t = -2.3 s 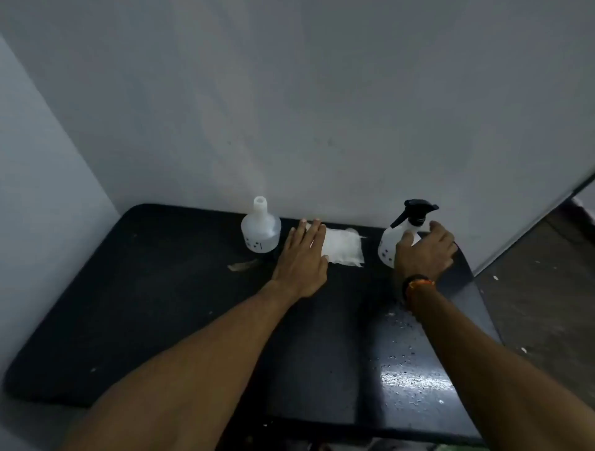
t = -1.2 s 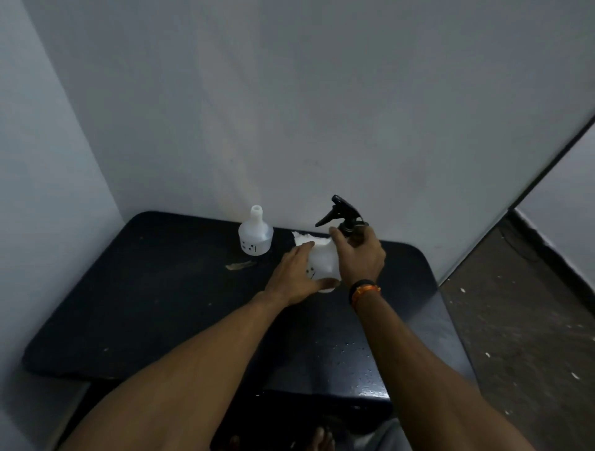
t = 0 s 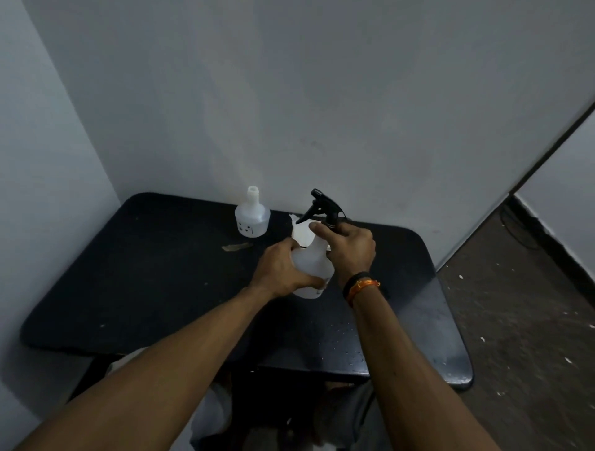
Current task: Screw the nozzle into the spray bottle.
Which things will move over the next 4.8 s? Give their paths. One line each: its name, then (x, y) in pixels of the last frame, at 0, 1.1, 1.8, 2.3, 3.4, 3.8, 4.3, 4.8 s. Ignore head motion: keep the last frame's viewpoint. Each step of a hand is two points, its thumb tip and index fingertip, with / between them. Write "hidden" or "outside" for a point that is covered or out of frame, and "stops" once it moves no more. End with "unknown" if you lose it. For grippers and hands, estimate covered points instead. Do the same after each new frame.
black trigger spray nozzle: (325, 206) (337, 200) (341, 193) (338, 192) (393, 197) (405, 196) (422, 206) (410, 202)
white bottle with blue text label: (313, 267) (314, 248) (310, 232) (312, 236) (307, 238) (359, 231) (379, 225) (366, 218)
left hand: (327, 282)/(304, 251) (324, 266)/(309, 232) (331, 265)/(300, 218) (327, 262)/(304, 222) (310, 268)/(296, 234) (366, 260)/(349, 234) (381, 252)/(365, 228) (361, 246)/(344, 218)
right hand: (312, 221)/(324, 236) (331, 215)/(323, 212) (333, 206)/(327, 205) (332, 209)/(331, 205) (383, 203)/(376, 210) (394, 205)/(391, 212) (410, 214)/(407, 221) (398, 213)/(394, 219)

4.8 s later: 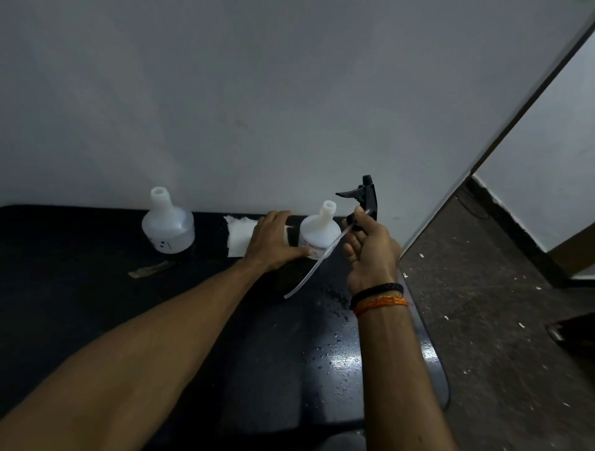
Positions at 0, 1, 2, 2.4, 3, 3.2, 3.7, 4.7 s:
black trigger spray nozzle: (365, 197) (248, 197) (304, 162) (251, 165) (209, 198) (213, 177) (223, 144) (258, 160)
translucent bottle with black dots: (168, 226) (178, 222) (208, 283) (212, 284) (212, 278) (215, 269) (216, 262) (233, 257)
left hand: (312, 252)/(290, 218) (199, 237)/(167, 210) (220, 312)/(200, 260) (229, 317)/(198, 257) (224, 307)/(203, 258) (228, 297)/(209, 245) (221, 285)/(231, 235) (239, 278)/(242, 227)
right hand: (351, 212)/(348, 219) (246, 213)/(246, 219) (288, 184)/(281, 178) (237, 198)/(246, 185) (209, 233)/(215, 218) (212, 212)/(216, 201) (239, 182)/(219, 170) (252, 184)/(242, 173)

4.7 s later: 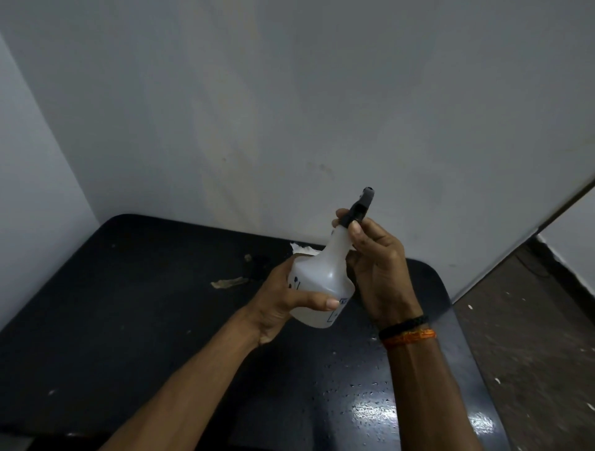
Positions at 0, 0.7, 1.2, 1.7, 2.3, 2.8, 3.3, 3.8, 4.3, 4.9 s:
black trigger spray nozzle: (359, 207) (355, 207) (359, 204) (361, 211) (360, 210) (358, 211) (359, 209) (367, 213) (366, 213) (370, 220)
left hand: (335, 303)/(331, 259) (335, 305)/(325, 259) (340, 306)/(331, 258) (338, 309)/(327, 261) (341, 306)/(314, 250) (342, 307)/(318, 253) (342, 307)/(321, 254) (343, 308)/(323, 255) (342, 312)/(327, 261) (342, 315)/(328, 267)
right hand: (354, 227)/(340, 215) (354, 226)/(340, 221) (347, 232)/(358, 226) (362, 228)/(344, 216) (359, 231)/(353, 229) (359, 229)/(344, 218) (358, 232)/(344, 221) (349, 231)/(341, 228) (352, 234)/(338, 233) (353, 237)/(338, 236)

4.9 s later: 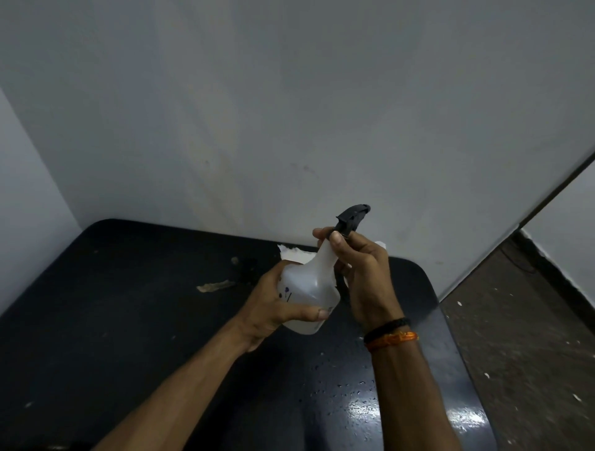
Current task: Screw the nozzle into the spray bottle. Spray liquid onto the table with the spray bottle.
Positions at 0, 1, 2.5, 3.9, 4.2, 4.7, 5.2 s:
black trigger spray nozzle: (351, 219) (343, 218) (317, 273) (337, 357) (367, 337) (349, 330) (380, 390)
translucent bottle with black dots: (310, 290) (311, 291) (342, 359) outside outside (398, 435) outside
left hand: (324, 316)/(311, 268) (317, 319)/(309, 267) (248, 326)/(236, 294) (224, 333)/(232, 304) stops
right hand: (334, 237)/(320, 236) (330, 238)/(324, 233) (299, 280)/(301, 281) (318, 367)/(339, 363) (345, 340)/(366, 346) (327, 339)/(346, 334) (356, 404)/(372, 398)

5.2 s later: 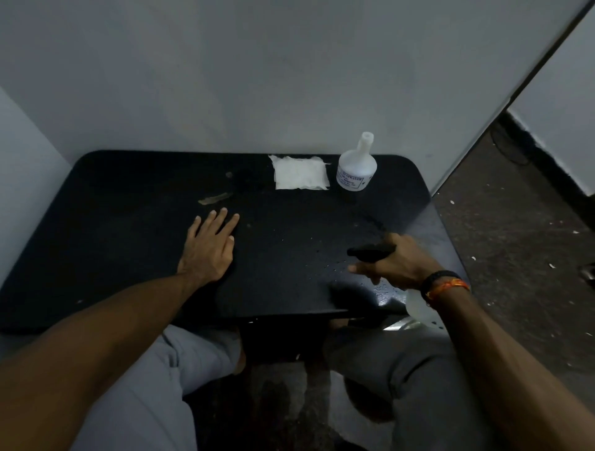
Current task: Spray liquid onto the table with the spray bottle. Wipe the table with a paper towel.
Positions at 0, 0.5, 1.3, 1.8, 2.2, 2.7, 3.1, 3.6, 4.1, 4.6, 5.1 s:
black trigger spray nozzle: (370, 252) (399, 226) (363, 252) (391, 232) (369, 196) (305, 160) (285, 152) (247, 132) (228, 111) stops
translucent bottle with black dots: (423, 308) (426, 304) (413, 303) (425, 303) (379, 273) (301, 226) (275, 209) (248, 177) (236, 160) stops
left hand: (229, 236)/(232, 213) (228, 235)/(232, 212) (228, 237)/(232, 213) (229, 236)/(232, 213) (228, 236)/(230, 212) (285, 233)/(270, 193) (296, 228)/(273, 187) (261, 193)/(238, 162) (240, 176)/(226, 147) (238, 190)/(231, 185) (275, 199)/(274, 182)
right hand: (350, 264)/(365, 261) (377, 229)/(390, 236) (341, 265)/(340, 258) (368, 239)/(383, 248) (343, 200)/(353, 205) (271, 163)/(294, 167) (251, 153)/(272, 153) (270, 196)/(285, 169) (280, 198)/(286, 191) (290, 186)/(290, 183) (290, 176)/(290, 172)

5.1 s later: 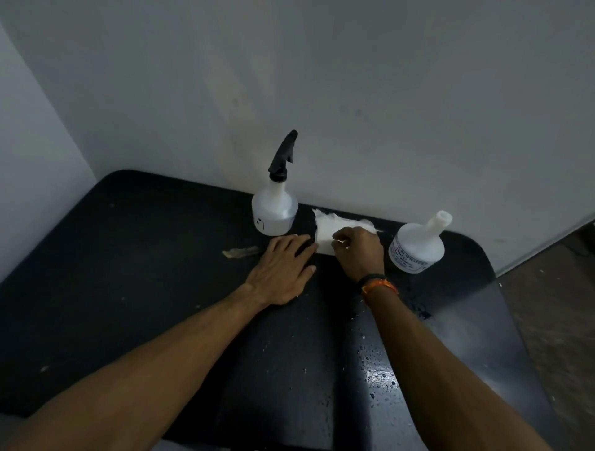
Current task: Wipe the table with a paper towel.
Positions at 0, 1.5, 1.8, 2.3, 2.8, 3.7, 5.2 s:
white paper towel: (341, 230) (342, 231) (343, 231) (344, 231) (343, 231) (336, 234) (345, 289)
left hand: (314, 266)/(314, 242) (313, 270)/(314, 244) (314, 270)/(314, 240) (313, 272)/(315, 240) (313, 271)/(314, 240) (314, 273)/(315, 240) (297, 277)/(295, 244)
right hand: (336, 241)/(336, 235) (332, 236)/(328, 237) (331, 240)/(327, 240) (334, 238)/(331, 243) (330, 247)/(328, 248) (345, 232)/(341, 234) (323, 315)/(319, 274)

